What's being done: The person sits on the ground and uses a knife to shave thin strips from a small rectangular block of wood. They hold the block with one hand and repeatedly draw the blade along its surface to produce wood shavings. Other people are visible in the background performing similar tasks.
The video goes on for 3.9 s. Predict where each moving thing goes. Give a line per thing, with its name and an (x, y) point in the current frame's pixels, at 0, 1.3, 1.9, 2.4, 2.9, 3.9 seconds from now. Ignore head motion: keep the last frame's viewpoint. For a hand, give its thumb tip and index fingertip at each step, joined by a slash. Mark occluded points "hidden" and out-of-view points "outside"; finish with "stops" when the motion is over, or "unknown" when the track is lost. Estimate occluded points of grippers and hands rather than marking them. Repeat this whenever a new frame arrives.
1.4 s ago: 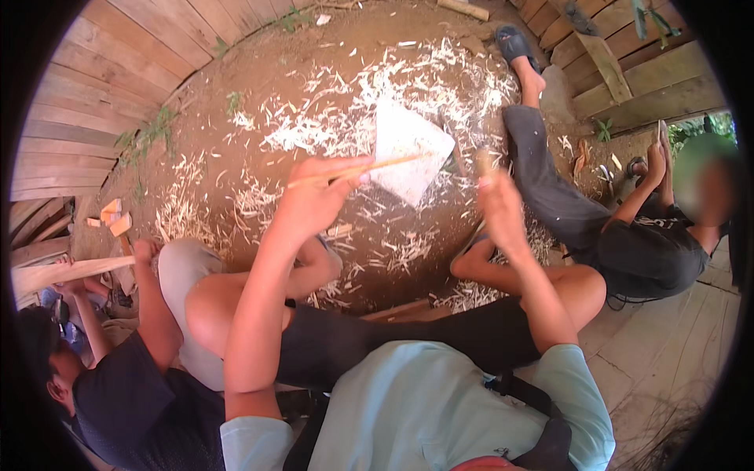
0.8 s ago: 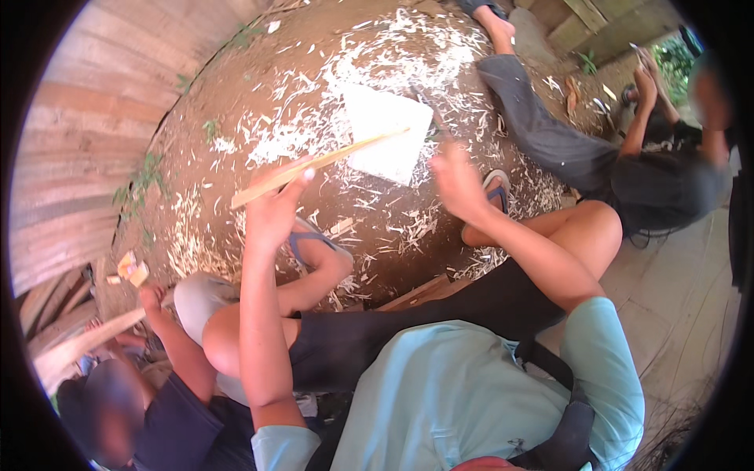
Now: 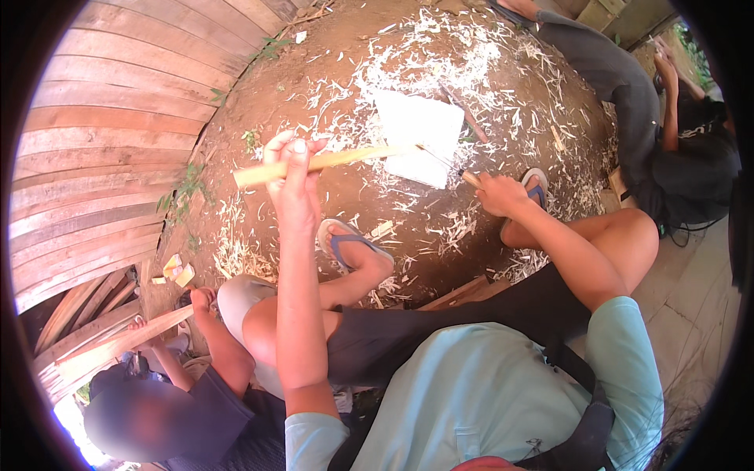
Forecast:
flat wooden stick: (324, 161) (357, 160) (338, 161) (353, 162) (356, 162) (352, 171)
curved knife with wooden handle: (455, 168) (422, 115) (445, 125) (466, 142) (444, 171) (427, 154)
left hand: (294, 144)/(295, 135) (356, 169)/(345, 173) (335, 154)/(340, 148) (357, 167)/(359, 158) (361, 163)/(360, 152) (359, 171)/(360, 160)
right hand: (481, 191)/(488, 182) (438, 141)/(448, 137) (461, 155)/(468, 147) (451, 169)/(463, 155) (459, 183)/(472, 175) (444, 178)/(460, 176)

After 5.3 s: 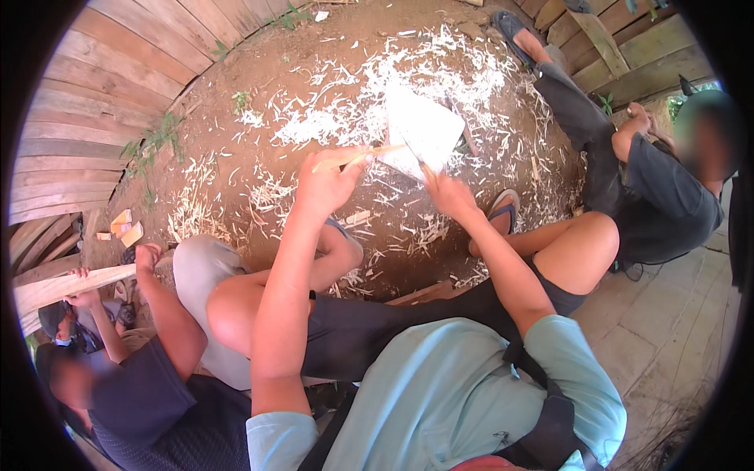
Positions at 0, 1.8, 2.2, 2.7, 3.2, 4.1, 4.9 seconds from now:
curved knife with wooden handle: (421, 162) (424, 148) (417, 160) (415, 137) (432, 118) (517, 84) (426, 156)
left hand: (368, 159)/(368, 150) (372, 158)/(369, 149) (368, 153)/(365, 144) (360, 161)/(358, 152) (366, 163)/(365, 154) (354, 152)/(351, 147) (343, 150)/(329, 132)
right hand: (435, 167)/(443, 170) (431, 164)/(437, 165) (421, 182)/(433, 189) (422, 165)/(431, 167) (433, 150)/(437, 159) (492, 118)/(490, 110) (436, 175)/(441, 180)

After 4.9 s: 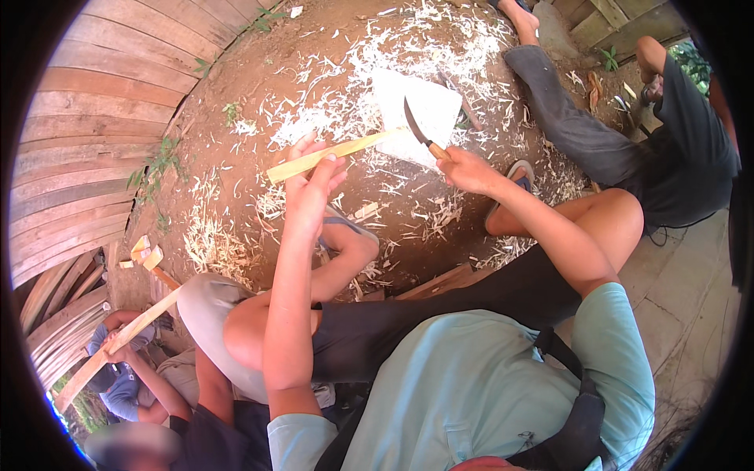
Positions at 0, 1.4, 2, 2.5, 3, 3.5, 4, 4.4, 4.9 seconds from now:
flat wooden stick: (336, 152) (347, 157) (361, 158) (355, 158) (354, 158) (354, 161) (375, 146) (383, 144) (367, 152)
curved knife with wooden handle: (426, 141) (427, 134) (434, 105) (522, 118) (430, 152) (418, 129) (433, 113) (433, 96) (510, 66)
left hand: (330, 154)/(315, 136) (328, 162)/(327, 163) (335, 165)/(333, 159) (343, 170)/(341, 158) (346, 168)/(343, 157) (346, 160)/(345, 150) (384, 148)/(379, 138) (387, 148)/(383, 140) (371, 154)/(368, 146)
right hand: (439, 160)/(446, 164) (448, 154)/(455, 154) (447, 136)/(455, 135) (473, 127)/(475, 124) (446, 164)/(455, 162) (444, 146)/(454, 145) (456, 150)/(468, 146) (453, 129)/(462, 130) (489, 95)/(491, 96)

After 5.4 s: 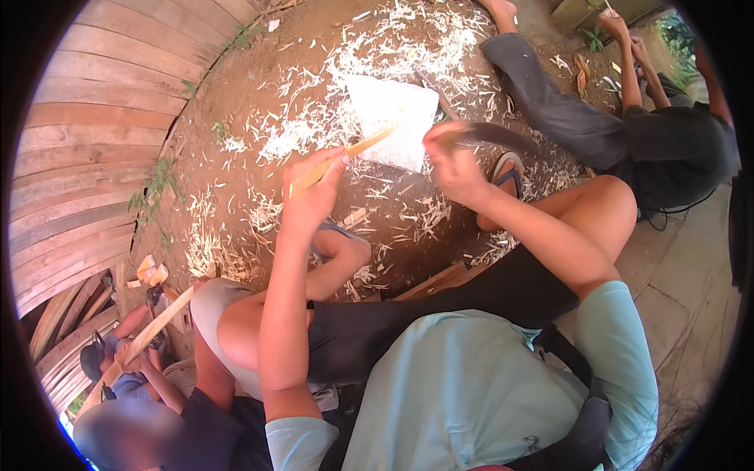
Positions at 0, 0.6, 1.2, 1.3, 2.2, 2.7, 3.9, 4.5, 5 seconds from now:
flat wooden stick: (342, 158) (348, 170) (329, 172) (342, 171) (337, 174) (337, 179) (331, 178) (315, 179) (334, 181)
curved knife with wooden handle: (474, 133) (410, 146) (439, 82) (449, 144) (406, 158) (397, 155) (404, 163) (392, 134) (406, 151)
left hand: (343, 159)/(341, 151) (352, 173)/(349, 162) (337, 172)/(334, 163) (348, 170)/(344, 161) (349, 172)/(347, 165) (337, 182)/(335, 175) (332, 181)/(335, 172) (303, 176)/(310, 171) (328, 183)/(327, 173)
right hand: (430, 144)/(427, 143) (430, 165)/(445, 166) (443, 115)/(441, 122) (443, 154)/(448, 150) (418, 165)/(432, 168) (415, 172)/(426, 171) (416, 169)/(428, 173) (417, 159)/(426, 157) (428, 162)/(440, 165)

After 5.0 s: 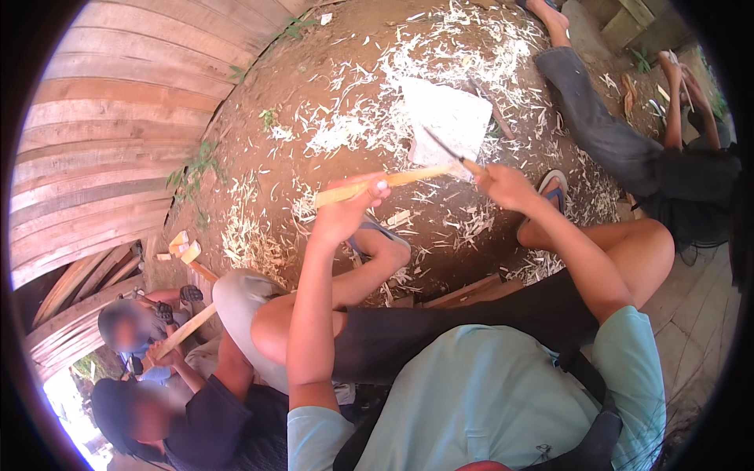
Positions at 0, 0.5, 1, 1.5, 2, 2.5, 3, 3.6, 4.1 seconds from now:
flat wooden stick: (386, 181) (378, 177) (384, 178) (371, 159) (374, 164) (380, 168) (373, 171) (377, 171) (385, 172)
curved knife with wooden handle: (458, 158) (453, 155) (459, 155) (472, 158) (470, 161) (471, 156) (461, 146) (571, 135) (462, 151)
left hand: (381, 183)/(380, 172) (378, 187)/(374, 174) (387, 187)/(383, 174) (381, 157)/(382, 161) (367, 161)/(371, 164) (382, 165)/(383, 161) (379, 175)/(382, 165) (369, 183)/(371, 169) (391, 181)/(394, 170)
right hand: (479, 172)/(490, 176) (477, 179)/(487, 173) (479, 183)/(490, 179) (488, 184)/(499, 172) (484, 185)/(497, 176) (488, 179)/(496, 167) (474, 164)/(482, 151) (500, 149)/(503, 139) (480, 167)/(486, 156)

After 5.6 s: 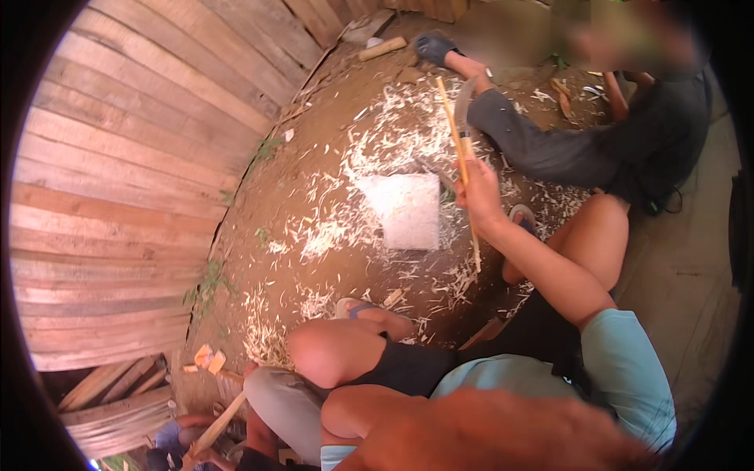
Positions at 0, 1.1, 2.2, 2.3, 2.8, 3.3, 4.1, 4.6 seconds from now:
flat wooden stick: (462, 167) (446, 191) (348, 241) (345, 242) (351, 245) (351, 253) stops
curved knife with wooden handle: (464, 134) (432, 150) (429, 207) (431, 160) (490, 154) (430, 215) (506, 191) (461, 216)
left hand: outside/(570, 339) (255, 405)/(376, 372) (338, 246)/(338, 239) (335, 246)/(335, 238) (336, 255)/(335, 245) (335, 267)/(333, 257) (334, 266)/(331, 256) (342, 265)/(339, 255)
right hand: (457, 156)/(447, 174) (441, 173)/(436, 182) (448, 220)/(459, 217) (442, 195)/(448, 195) (440, 195)/(443, 191) (437, 222)/(446, 214) (446, 203)/(445, 194) (452, 221)/(466, 217)

